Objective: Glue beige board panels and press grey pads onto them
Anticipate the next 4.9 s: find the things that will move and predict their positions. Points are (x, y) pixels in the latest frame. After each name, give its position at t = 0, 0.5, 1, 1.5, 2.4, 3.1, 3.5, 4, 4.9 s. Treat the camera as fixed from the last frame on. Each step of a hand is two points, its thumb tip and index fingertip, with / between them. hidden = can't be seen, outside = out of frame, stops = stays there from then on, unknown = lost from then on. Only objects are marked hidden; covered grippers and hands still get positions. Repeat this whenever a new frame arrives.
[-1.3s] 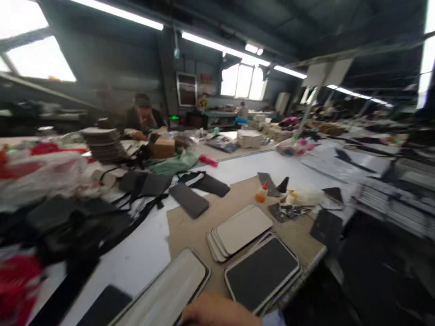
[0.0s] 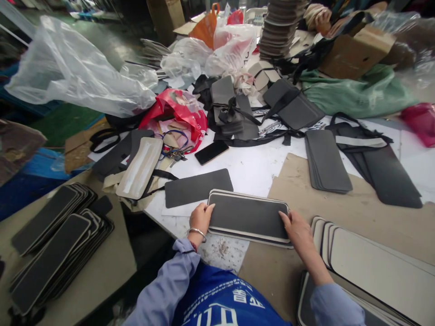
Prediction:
left hand: (213, 205)/(208, 214) (213, 206)/(209, 215) (214, 206)/(209, 215) (213, 206)/(209, 215) (210, 208)/(207, 216) (211, 208)/(207, 215) (211, 208)/(207, 215) (220, 207)/(216, 201) unknown
right hand: (281, 213)/(288, 222) (281, 213)/(287, 223) (283, 214)/(286, 222) (283, 215)/(286, 222) (282, 215)/(286, 223) (284, 215)/(286, 221) (283, 214)/(286, 221) (283, 215)/(284, 219) (254, 218)/(260, 200)

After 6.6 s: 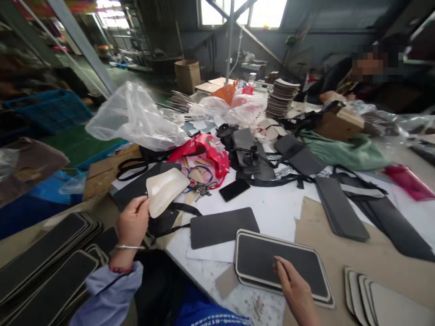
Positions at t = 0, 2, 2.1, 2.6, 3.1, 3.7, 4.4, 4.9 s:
beige board panel: (165, 189) hidden (279, 266) (282, 263) stops
dark grey pad: (224, 227) (225, 220) (228, 217) (260, 265) (283, 297) (277, 263) stops
left hand: (149, 202)/(150, 199) (199, 221)/(198, 219) (203, 218)/(202, 213) (246, 258)/(235, 240) (253, 278)/(250, 281) (242, 246)/(239, 253) stops

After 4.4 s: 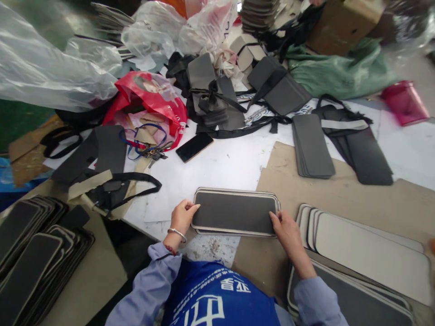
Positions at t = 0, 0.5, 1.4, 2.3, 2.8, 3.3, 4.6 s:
left hand: (199, 205)/(195, 209) (199, 206)/(195, 209) (197, 206)/(193, 210) (217, 211)/(215, 198) (228, 215)/(227, 197) (228, 214)/(226, 197) (196, 202)/(197, 199)
right hand: (272, 213)/(278, 222) (273, 213)/(279, 222) (270, 215)/(277, 221) (270, 215)/(277, 222) (276, 206)/(278, 203) (232, 213)/(237, 194) (263, 206)/(266, 211)

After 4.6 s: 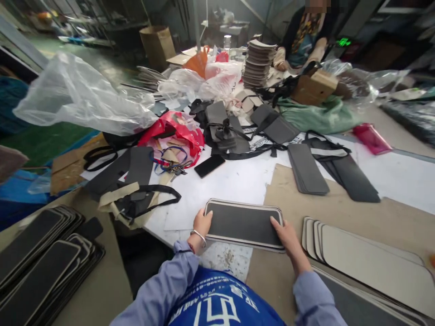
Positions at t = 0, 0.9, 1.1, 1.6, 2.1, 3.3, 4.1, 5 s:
beige board panel: (243, 224) (235, 230) (228, 227) (229, 221) (227, 223) (219, 230) (220, 240) (230, 232)
dark grey pad: (243, 224) (235, 230) (228, 227) (229, 221) (227, 223) (220, 229) (222, 238) (231, 231)
left hand: (212, 212)/(212, 209) (205, 217)/(204, 215) (210, 217)/(208, 214) (209, 221)/(207, 214) (214, 228)/(212, 222) (210, 224)/(212, 214) (213, 218)/(221, 209) (208, 209)/(212, 203)
right hand: (271, 217)/(274, 223) (257, 246)/(256, 254) (252, 262)/(262, 275) (247, 219)/(243, 218) (241, 221)/(240, 218) (232, 216)/(232, 224) (227, 203)/(229, 208) (235, 215)/(241, 222)

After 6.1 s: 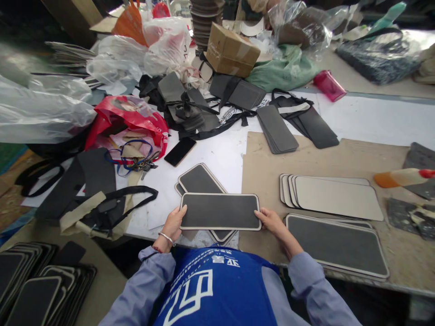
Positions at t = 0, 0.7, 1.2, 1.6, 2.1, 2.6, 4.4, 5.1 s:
beige board panel: (220, 211) (214, 207) (217, 209) (212, 207) (215, 208) (211, 201) (274, 223) (321, 207)
dark grey pad: (220, 211) (214, 207) (217, 209) (212, 207) (215, 208) (211, 201) (274, 223) (321, 207)
left hand: (188, 207)/(192, 204) (179, 190)/(187, 191) (182, 194)/(186, 192) (181, 193)/(185, 191) (182, 190)/(185, 191) (192, 170)/(191, 167) (255, 214)/(252, 209) (306, 206)/(306, 202)
right hand: (254, 212)/(261, 219) (245, 216)/(247, 222) (241, 222)/(246, 228) (241, 223)/(241, 227) (240, 223)/(243, 229) (230, 228)/(232, 237) (339, 245)/(344, 255) (392, 217)/(393, 228)

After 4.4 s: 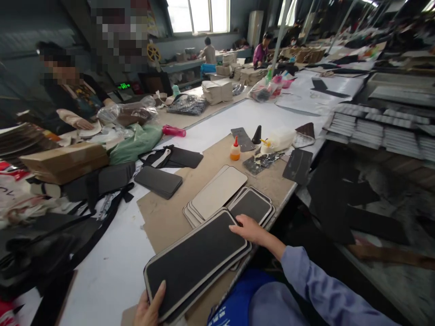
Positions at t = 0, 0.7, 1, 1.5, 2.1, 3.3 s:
beige board panel: (196, 260) (219, 205) (219, 208) (220, 205) (220, 205) (216, 202)
dark grey pad: (196, 260) (219, 205) (219, 208) (220, 205) (220, 205) (216, 202)
left hand: (163, 281)/(164, 277) (202, 220)/(200, 218) (199, 223)/(195, 225) (258, 229)/(253, 213) (256, 228)/(252, 214) (198, 223)/(198, 223)
right hand: (230, 227)/(238, 230) (240, 179)/(246, 183) (263, 192)/(263, 191) (261, 217)/(267, 204) (274, 207)/(275, 205) (233, 179)/(240, 181)

